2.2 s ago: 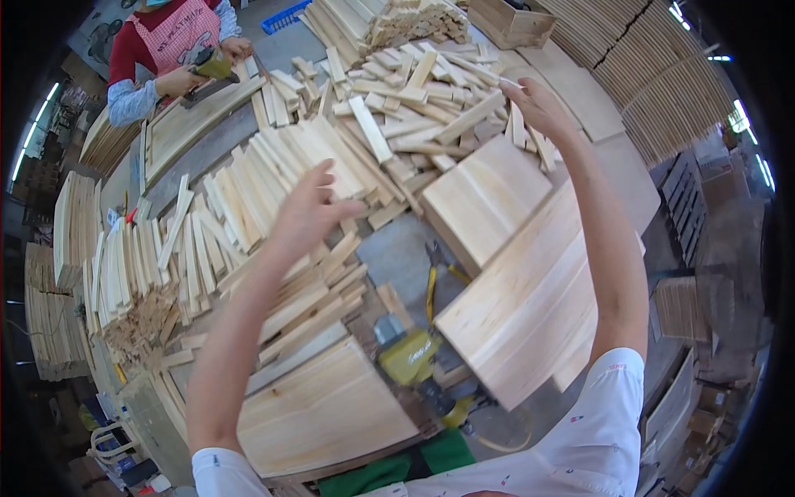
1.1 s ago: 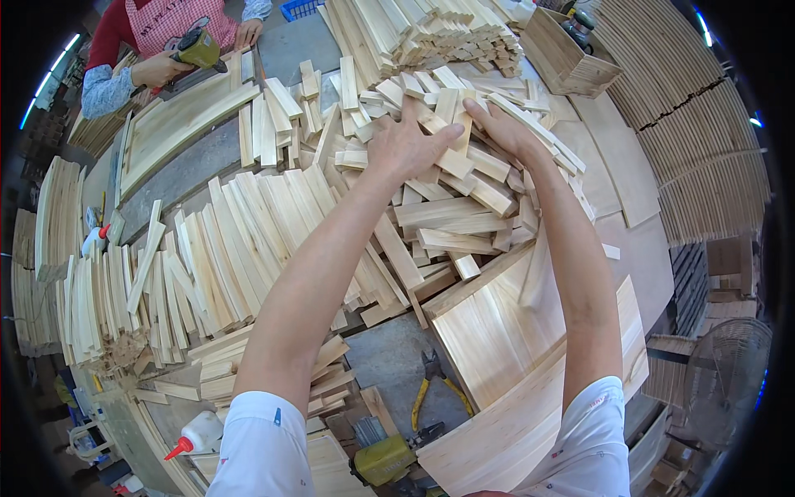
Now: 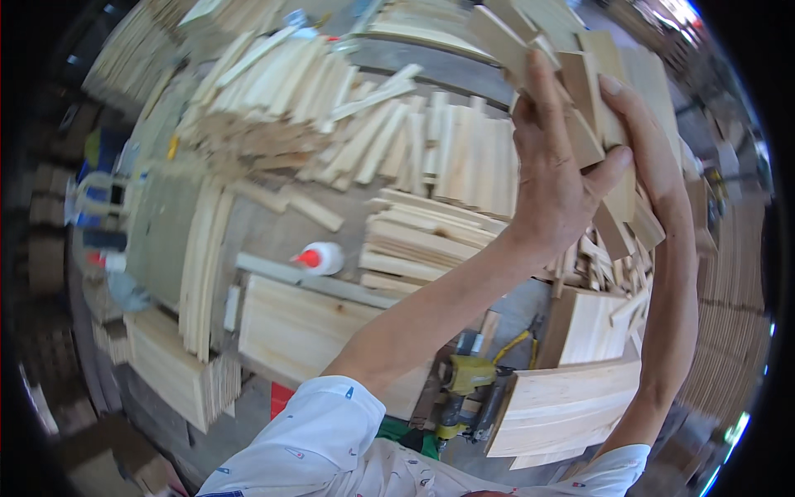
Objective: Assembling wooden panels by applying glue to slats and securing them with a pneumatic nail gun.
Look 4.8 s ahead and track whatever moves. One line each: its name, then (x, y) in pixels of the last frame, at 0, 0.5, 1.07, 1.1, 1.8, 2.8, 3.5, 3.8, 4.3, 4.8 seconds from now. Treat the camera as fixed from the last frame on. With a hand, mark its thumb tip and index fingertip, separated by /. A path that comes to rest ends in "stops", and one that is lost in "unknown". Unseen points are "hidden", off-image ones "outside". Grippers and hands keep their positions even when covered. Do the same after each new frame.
bundle of short wooden slats: (584, 118) (290, 181) stops
bundle of short wooden slats: hidden hidden hidden hidden (615, 242) (610, 238) (616, 224) (628, 212) (559, 146) (265, 150)
left hand: (615, 158)/(520, 62) (269, 174)/(229, 179) (268, 196)/(248, 173) (262, 188)/(240, 163) (583, 273)/(594, 260) (621, 273)/(590, 221) (632, 255)/(605, 210) (641, 253)/(614, 197) (603, 211)/(533, 130) (269, 159)/(255, 154)
right hand: (603, 77)/(580, 80) (235, 169)/(260, 139) (486, 166)/(487, 148) (535, 175)/(537, 157) (639, 274)/(637, 276) (627, 223)/(633, 227) (628, 215)/(626, 211) (638, 207)/(638, 193) (599, 127)/(609, 105) (248, 124)/(284, 80)

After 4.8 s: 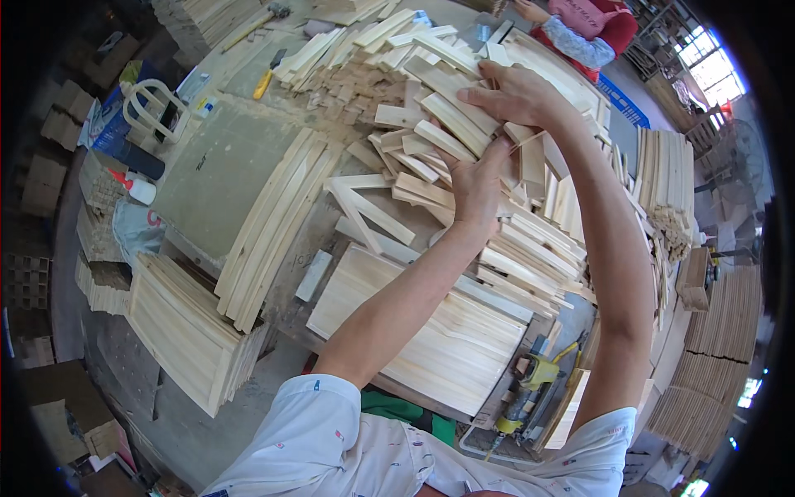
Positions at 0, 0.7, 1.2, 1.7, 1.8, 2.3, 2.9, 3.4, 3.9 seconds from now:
bundle of short wooden slats: (462, 124) (404, 147) (412, 162) (410, 156) stops
short wooden slat: (355, 219) (355, 219) (355, 219) (355, 219) (355, 219) (337, 270) (335, 296) (337, 285) (330, 286)
left hand: (507, 137)/(439, 122) (457, 147)/(462, 139) (364, 194)/(364, 169) (367, 190)/(377, 176) (366, 224)/(375, 217) (344, 256)/(343, 242) (326, 278)/(325, 262) (334, 262)/(332, 256) (327, 267)/(328, 260)
right hand: (461, 94)/(485, 75) (430, 122)/(435, 95) (410, 422)/(424, 404) (394, 439)/(410, 425) (394, 435)/(409, 422) (390, 425)/(401, 410) unknown

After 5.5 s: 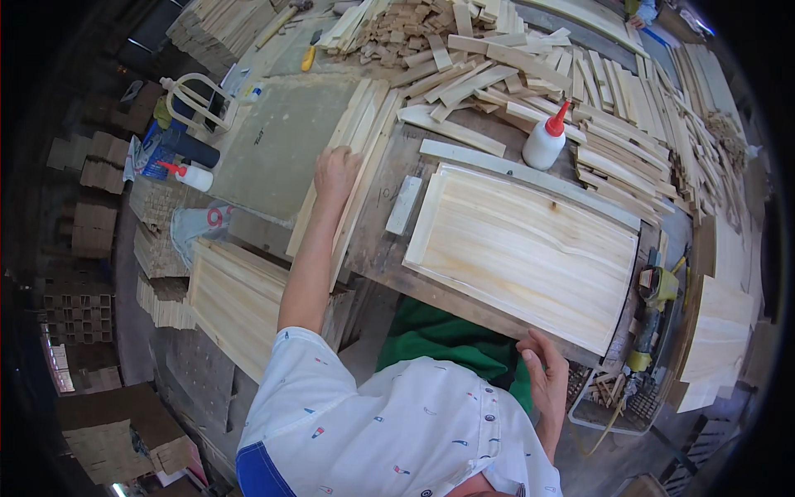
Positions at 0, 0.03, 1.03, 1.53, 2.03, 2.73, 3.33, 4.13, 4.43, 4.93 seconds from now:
long wooden slat: (342, 162) (342, 161) (472, 236) (502, 258) (489, 265) (522, 185) stops
olive-green pneumatic nail gun: (657, 298) (657, 298) (657, 298) (657, 298) (657, 298) (657, 298) (657, 298) (690, 290) (671, 255) (671, 254)
left hand: (359, 160)/(348, 151) (357, 159)/(347, 151) (467, 248)/(474, 235) (538, 267)/(539, 265) (539, 291)/(558, 275) (570, 215)/(580, 209) stops
right hand: (526, 351)/(531, 332) (525, 351)/(531, 332) (608, 272)/(600, 254) (629, 307)/(629, 290) (615, 299)/(601, 288) (615, 337)/(607, 324) (634, 351)/(633, 338) (683, 297)/(682, 303) (665, 264)/(663, 272) (664, 265)/(662, 273)

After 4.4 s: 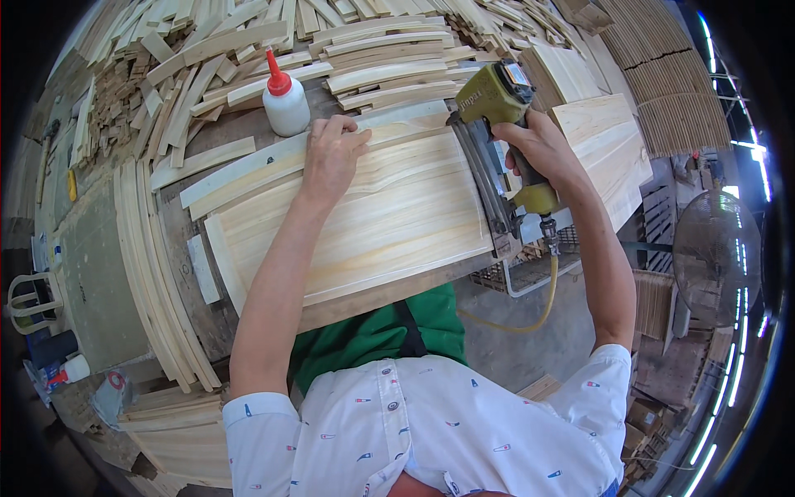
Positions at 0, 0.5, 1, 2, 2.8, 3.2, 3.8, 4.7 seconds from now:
olive-green pneumatic nail gun: (499, 114) (498, 114) (371, 149) (288, 143) (407, 119) (412, 120) (462, 133) (545, 179)
short wooden slat: (215, 157) (215, 157) (215, 157) (215, 157) (215, 157) (215, 157) (251, 146) (457, 177)
left hand: (365, 149)/(370, 135) (363, 148)/(370, 133) (190, 218)/(187, 203) (205, 212)/(203, 201) (200, 214)/(198, 206) (193, 191)/(196, 179) (236, 164)/(235, 143) (467, 177)/(446, 146)
right hand: (497, 128)/(500, 135) (496, 130)/(499, 137) (375, 177)/(390, 173) (286, 175)/(303, 171) (411, 139)/(421, 147) (413, 142)/(423, 143) (460, 155)/(466, 157) (543, 197)/(539, 196)

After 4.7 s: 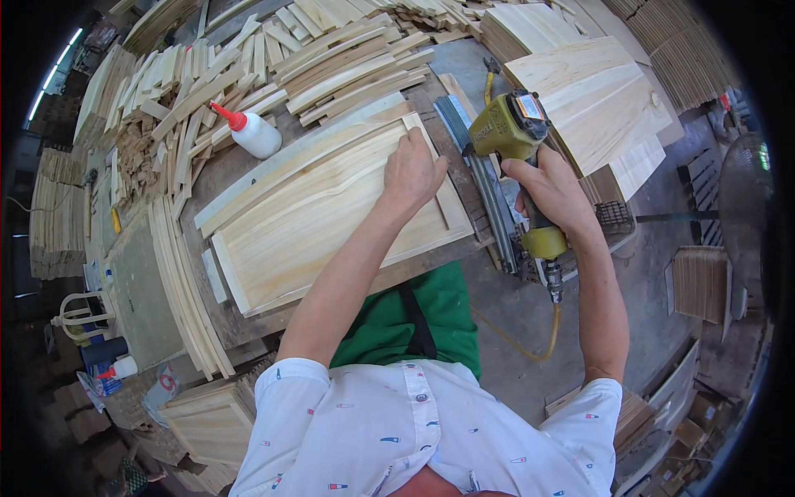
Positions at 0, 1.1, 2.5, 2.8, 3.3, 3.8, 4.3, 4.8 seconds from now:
olive-green pneumatic nail gun: (511, 143) (516, 143) (512, 140) (499, 124) (443, 96) (506, 192) (526, 201) (529, 204)
left hand: (443, 161)/(416, 135) (424, 201)/(382, 153) (458, 228)/(437, 185) (459, 228)/(439, 184) (460, 226)/(433, 167) (464, 223)/(432, 164) (434, 216)/(418, 178) (187, 261)/(181, 259)
right hand: (509, 164)/(512, 164) (514, 155)/(517, 156) (507, 160)/(515, 163) (496, 147)/(502, 152) (444, 115)/(462, 126) (507, 217)/(514, 217) (525, 218)/(530, 215) (527, 223)/(530, 220)

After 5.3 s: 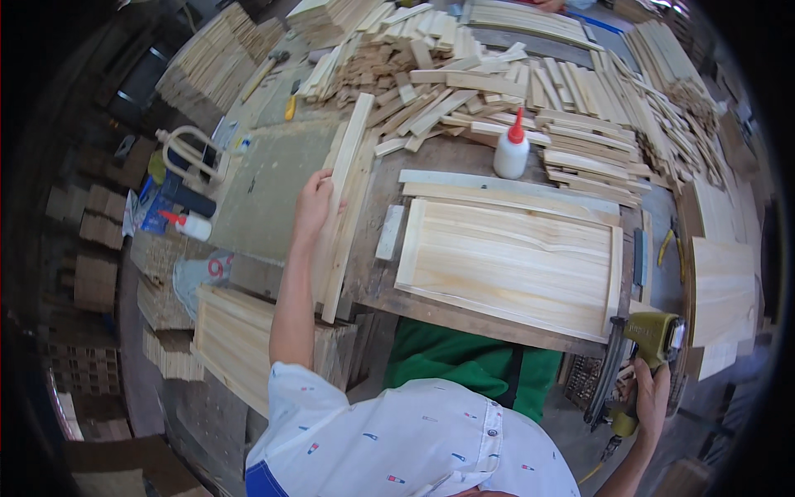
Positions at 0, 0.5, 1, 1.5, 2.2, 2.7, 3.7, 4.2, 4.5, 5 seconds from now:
olive-green pneumatic nail gun: (648, 348) (649, 345) (651, 344) (662, 361) (662, 362) (649, 363) (666, 323) stops
long wooden slat: (338, 180) (458, 273) (491, 335) (488, 334) (507, 320) (504, 318) (502, 315) (482, 314) stops
left hand: (332, 183)/(336, 174) (448, 290)/(459, 259) (492, 355)/(512, 329) (516, 354)/(536, 333) (523, 334)/(543, 320) (524, 334)/(542, 317) (506, 332)/(525, 305) (490, 330)/(503, 292) (485, 330)/(498, 292) (427, 312)/(440, 267)
right hand: (643, 358)/(641, 359) (639, 359)/(637, 370) (640, 359)/(638, 365) (654, 373)/(648, 372) (649, 379)/(647, 379) (638, 380)/(637, 380) (665, 331)/(659, 339) (666, 326)/(656, 341) stops

